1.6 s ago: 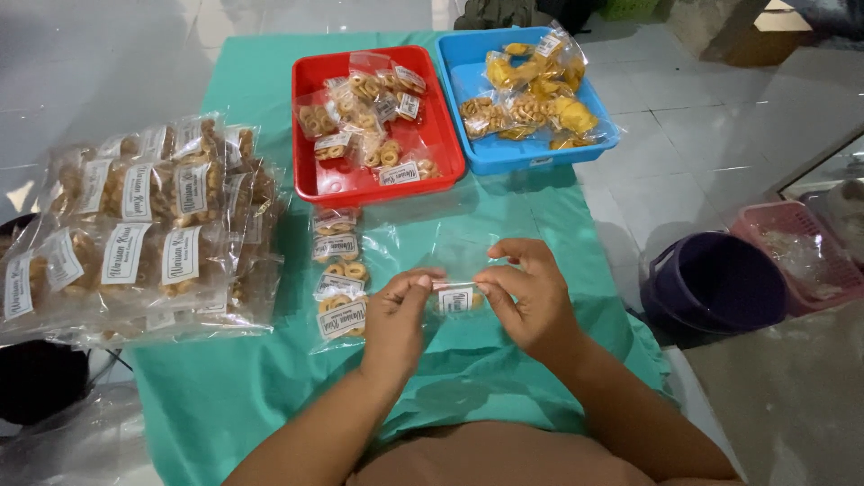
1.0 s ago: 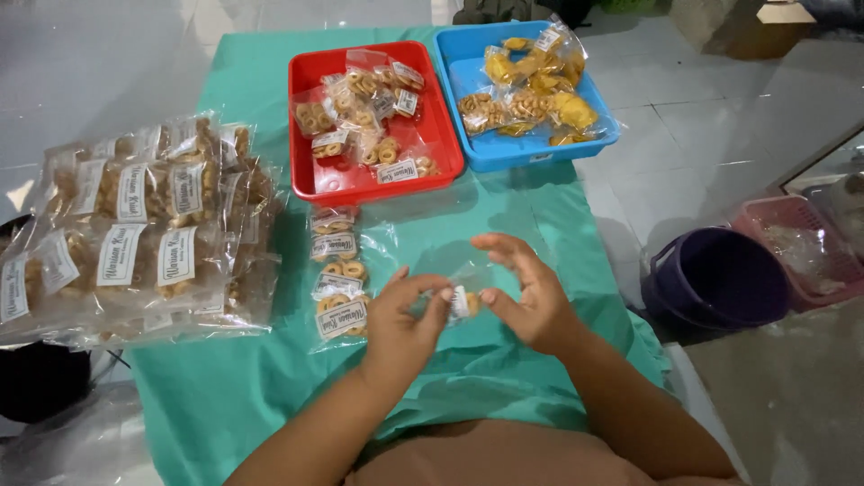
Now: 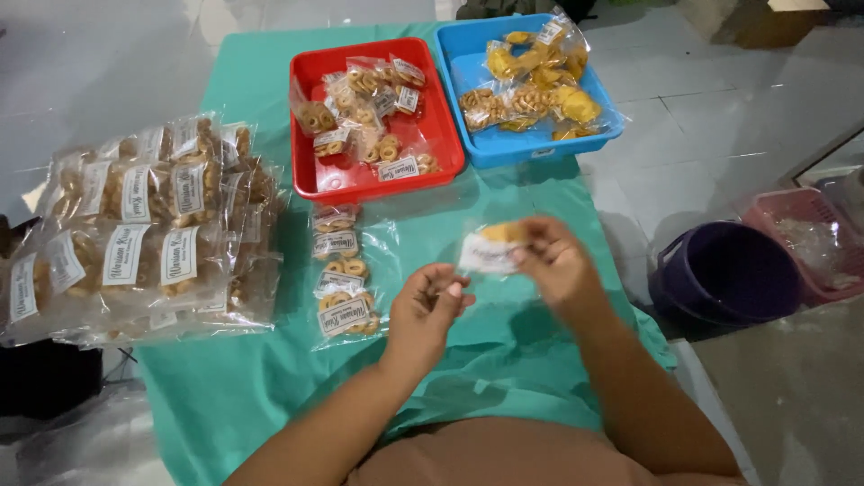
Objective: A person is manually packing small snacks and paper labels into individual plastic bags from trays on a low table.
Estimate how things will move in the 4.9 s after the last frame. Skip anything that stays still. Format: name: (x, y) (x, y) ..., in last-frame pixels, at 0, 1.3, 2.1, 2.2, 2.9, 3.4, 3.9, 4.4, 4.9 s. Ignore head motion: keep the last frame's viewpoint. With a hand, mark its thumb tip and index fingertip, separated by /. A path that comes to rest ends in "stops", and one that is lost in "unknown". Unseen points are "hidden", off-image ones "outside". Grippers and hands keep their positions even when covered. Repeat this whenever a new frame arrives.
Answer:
small labeled snack packet: (494, 248) (572, 215) (525, 247) (521, 250) (425, 220) (394, 223) stops
black bucket with handles: hidden (210, 49) (210, 49) (210, 49) (210, 49) (210, 49) (210, 49) (214, 19) (212, 5)
heap of ring snack packets: hidden hidden (190, 23) (190, 23) (190, 23) (190, 23) (190, 23) (200, 3) outside
large clear plastic bag: (425, 263) (437, 250) (429, 256) (427, 257) (436, 266) (434, 269) (438, 275) (445, 244) (448, 261)
left hand: (458, 286)/(453, 270) (513, 296)/(508, 252) (521, 300)/(519, 247) (518, 289)/(518, 244) (520, 308)/(529, 267) (480, 306)/(487, 265) (236, 80)/(267, 105) (213, 40)/(229, 45) (215, 54)/(223, 53)
right hand: (514, 255)/(519, 228) (585, 213)/(588, 202) (524, 247)/(523, 233) (521, 248)/(521, 233) (464, 229)/(448, 204) (452, 228)/(435, 216) (463, 232)/(441, 217) (474, 219)/(451, 219) (552, 240)/(532, 240)

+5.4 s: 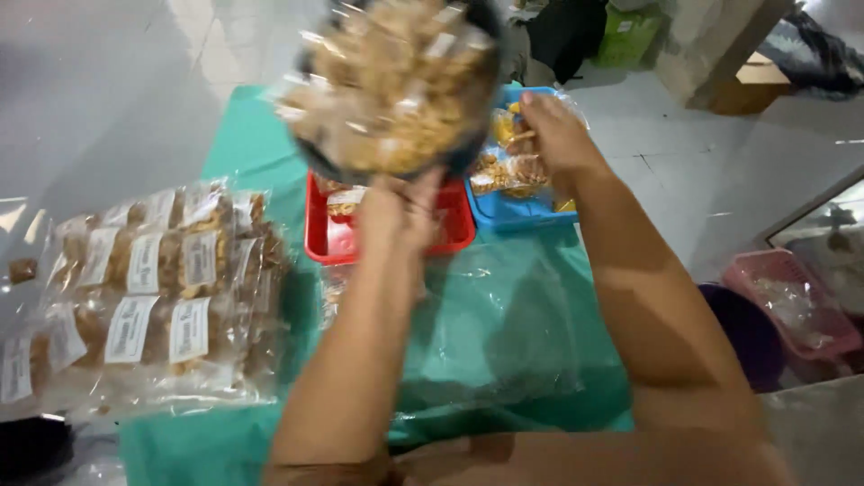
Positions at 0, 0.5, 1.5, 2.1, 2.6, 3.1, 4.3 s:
black bucket with handles: (398, 84) (451, 102) (434, 36) (492, 64) (787, 231) (771, 308) (750, 314)
heap of ring snack packets: (391, 84) (429, 132) (399, 166) (386, 172) stops
left hand: (399, 185)/(397, 164) (451, 203)/(481, 205) (393, 185)/(364, 173) (384, 185)/(351, 169) (380, 309)/(386, 291) (405, 354)/(408, 327) (431, 357)/(431, 334)
right hand: (527, 105)/(518, 105) (503, 77)/(507, 60) (454, 86)/(433, 38) (570, 60)/outside (813, 292)/(846, 292) (716, 350)/(731, 358) (737, 321)/(747, 333)

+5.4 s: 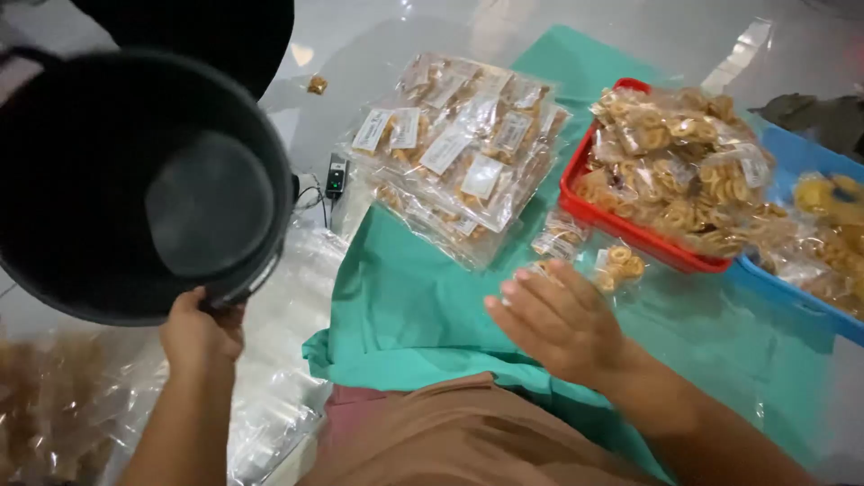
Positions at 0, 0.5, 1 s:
left hand: (190, 287)/(199, 291) (143, 253)/(146, 235) unknown
right hand: (498, 304)/(490, 301) (630, 317)/(632, 299) (674, 352)/(680, 322)

